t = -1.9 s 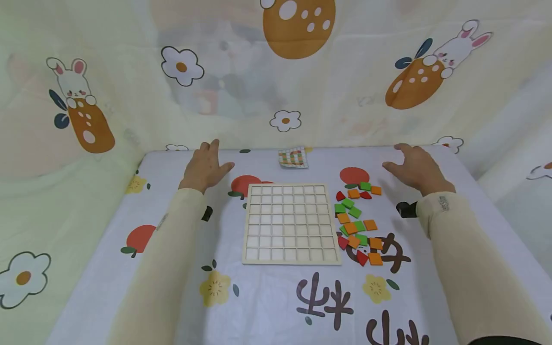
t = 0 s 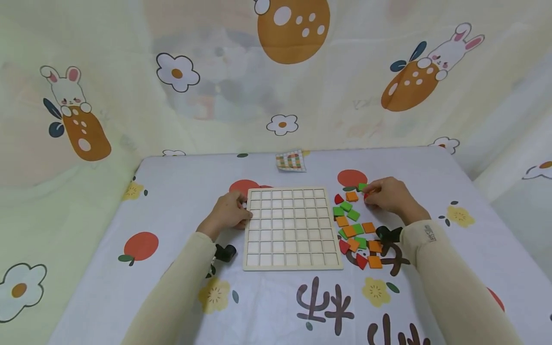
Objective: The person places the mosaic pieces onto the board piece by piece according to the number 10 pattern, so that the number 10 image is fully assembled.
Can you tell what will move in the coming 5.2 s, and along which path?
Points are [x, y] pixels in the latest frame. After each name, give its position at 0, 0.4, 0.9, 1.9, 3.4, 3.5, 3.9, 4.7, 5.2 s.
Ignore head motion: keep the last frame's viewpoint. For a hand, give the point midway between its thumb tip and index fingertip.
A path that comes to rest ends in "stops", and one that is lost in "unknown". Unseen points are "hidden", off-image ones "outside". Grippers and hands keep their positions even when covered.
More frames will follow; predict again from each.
red quarter-circle tile: [367, 194] [355, 196] [341, 194] [310, 200] stops
right hand: [369, 196] [364, 192] [349, 190] [320, 196] [320, 201] [320, 201] [326, 195] [357, 194] [355, 191]

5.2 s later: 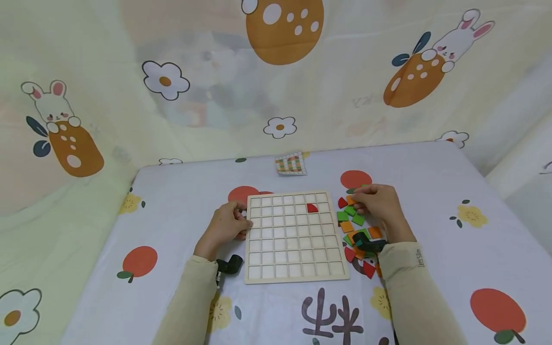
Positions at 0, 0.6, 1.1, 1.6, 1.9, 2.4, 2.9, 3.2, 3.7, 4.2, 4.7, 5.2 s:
orange square tile: [351, 200] [327, 199] [308, 203] [302, 206] stops
right hand: [359, 194] [336, 193] [318, 198] [311, 200] [310, 201] [309, 201] [309, 201] [310, 200] [345, 186] [347, 199] [342, 203] [342, 204]

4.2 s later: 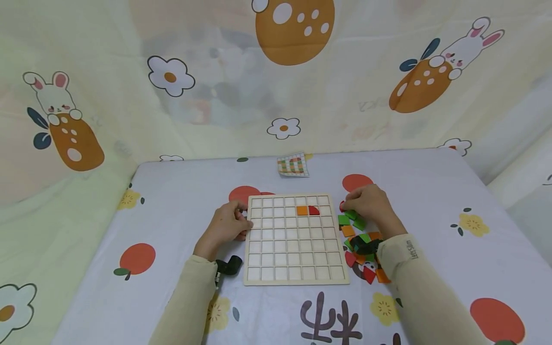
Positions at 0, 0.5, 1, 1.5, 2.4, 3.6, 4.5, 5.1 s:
red quarter-circle tile: [343, 206] [338, 205] [336, 206] [331, 203] [299, 207] [291, 211] stops
right hand: [349, 202] [344, 206] [344, 207] [336, 198] [308, 200] [300, 203] [362, 200] [363, 203]

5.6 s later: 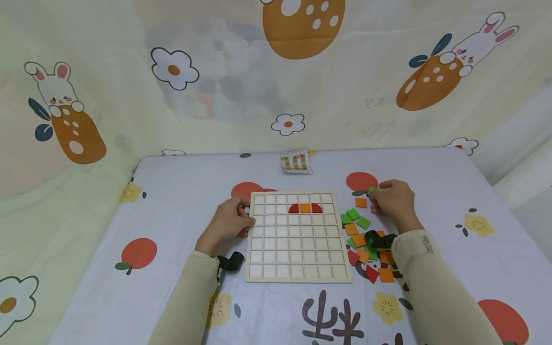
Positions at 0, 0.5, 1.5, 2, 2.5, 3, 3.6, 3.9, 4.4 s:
green square tile: [373, 191] [367, 195] [339, 201] [323, 213] [319, 217] stops
right hand: [379, 188] [375, 195] [350, 196] [334, 206] [329, 210] [328, 211] [345, 197] [361, 198] [356, 212]

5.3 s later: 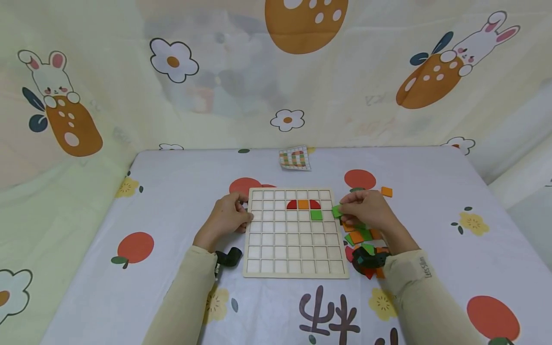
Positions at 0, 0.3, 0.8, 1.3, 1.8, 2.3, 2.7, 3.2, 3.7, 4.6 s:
green square tile: [337, 211] [320, 210] [303, 211] [294, 211] [292, 214] stops
orange square tile: [354, 202] [354, 202] [354, 202] [354, 202] [354, 202] [354, 202] [353, 203] [353, 203] [352, 203] [343, 210]
right hand: [346, 205] [330, 205] [314, 205] [306, 205] [303, 208] [303, 208] [328, 197] [358, 198] [358, 203] [351, 204]

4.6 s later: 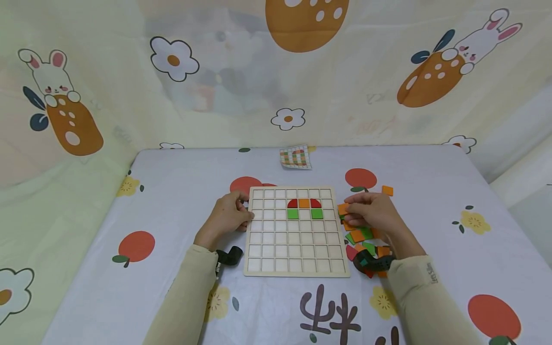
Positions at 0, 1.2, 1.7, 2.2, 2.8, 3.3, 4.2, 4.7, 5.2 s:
orange square tile: [343, 209] [318, 224] stops
orange square tile: [387, 191] [387, 191] [387, 191] [387, 191] hidden hidden [382, 197] [351, 202] [321, 213]
right hand: [351, 203] [329, 217] [328, 218] [329, 217] [375, 185] [390, 188] [384, 194] [358, 197] [331, 207]

